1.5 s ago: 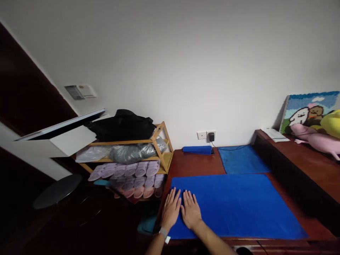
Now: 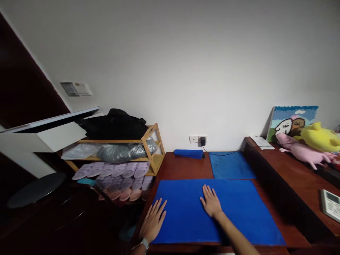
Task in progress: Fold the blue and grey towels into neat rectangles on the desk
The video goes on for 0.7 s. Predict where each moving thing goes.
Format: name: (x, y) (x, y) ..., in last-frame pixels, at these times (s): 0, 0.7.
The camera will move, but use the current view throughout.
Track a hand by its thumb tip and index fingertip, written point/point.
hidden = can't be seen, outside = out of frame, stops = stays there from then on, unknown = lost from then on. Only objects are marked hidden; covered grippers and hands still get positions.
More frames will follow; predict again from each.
left hand: (164, 212)/(166, 200) (179, 207)/(179, 199)
right hand: (201, 197)/(203, 187) (251, 187)/(250, 180)

